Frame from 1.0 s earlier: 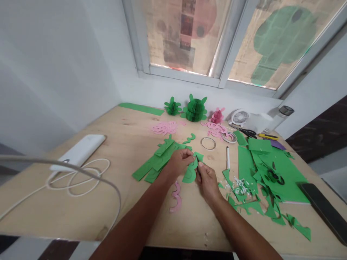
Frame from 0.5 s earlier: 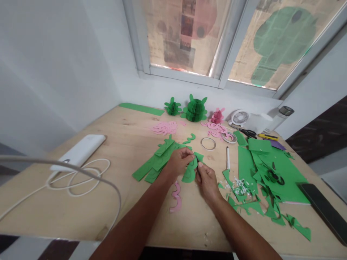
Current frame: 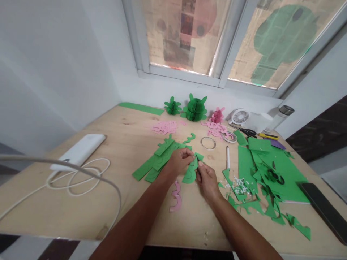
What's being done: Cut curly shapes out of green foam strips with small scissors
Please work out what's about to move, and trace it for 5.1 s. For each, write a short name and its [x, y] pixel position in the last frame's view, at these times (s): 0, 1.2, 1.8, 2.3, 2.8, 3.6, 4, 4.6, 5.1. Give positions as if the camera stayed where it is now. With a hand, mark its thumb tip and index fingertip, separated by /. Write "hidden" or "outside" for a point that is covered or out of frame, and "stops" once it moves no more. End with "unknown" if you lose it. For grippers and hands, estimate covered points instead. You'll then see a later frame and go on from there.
small black snip scissors: [198, 169] [198, 170] [197, 169] [197, 169] [203, 160] [210, 160] [215, 158] [219, 158] [209, 161]
green foam piece with curly cuts: [191, 169] [190, 170] [189, 170] [188, 170] [191, 168] [198, 162] [198, 165] [200, 157] [196, 151]
left hand: [197, 158]/[193, 159] [196, 158]/[193, 160] [196, 159]/[193, 160] [195, 160]/[192, 162] [197, 155]/[193, 157] [200, 164]/[196, 163] [199, 167]/[195, 166] [205, 161]/[200, 161] [199, 157]/[193, 158]
right hand: [200, 162]/[200, 177] [199, 162]/[199, 178] [199, 162]/[199, 180] [198, 163]/[199, 178] [200, 163]/[200, 174] [201, 162]/[205, 169] [206, 159]/[207, 162] [210, 158]/[213, 165] [200, 163]/[201, 168]

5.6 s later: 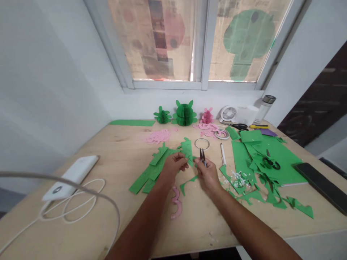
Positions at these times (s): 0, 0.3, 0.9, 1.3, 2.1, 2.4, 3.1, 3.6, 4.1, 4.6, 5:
small black snip scissors: [203, 157] [207, 155] [206, 152] [196, 164] [194, 166] stops
green foam piece with curly cuts: [188, 151] [195, 157] [196, 152] [189, 147] [192, 152] stops
left hand: [190, 159]/[186, 159] [193, 165]/[190, 166] [191, 158]/[187, 160] [186, 154]/[182, 156] [188, 158]/[184, 158] stops
right hand: [195, 159]/[196, 163] [198, 157]/[200, 161] [204, 154]/[200, 159] [196, 157]/[192, 168] [193, 159]/[192, 171] stops

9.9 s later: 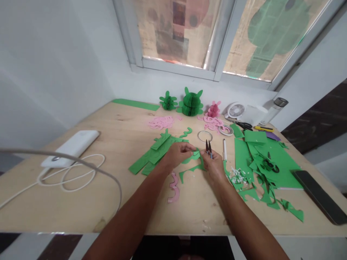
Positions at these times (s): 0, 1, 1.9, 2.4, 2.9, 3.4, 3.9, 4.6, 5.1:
small black snip scissors: [209, 149] [212, 150] [200, 154] [196, 157] stops
green foam piece with curly cuts: [192, 155] [193, 143] [189, 138] [189, 139] stops
left hand: [195, 154]/[196, 152] [199, 150]/[195, 151] [193, 147]/[187, 148] [192, 149]/[187, 149] [191, 150]/[188, 150] stops
right hand: [200, 150]/[203, 155] [203, 149]/[203, 154] [202, 148]/[195, 158] [197, 151]/[191, 161] stops

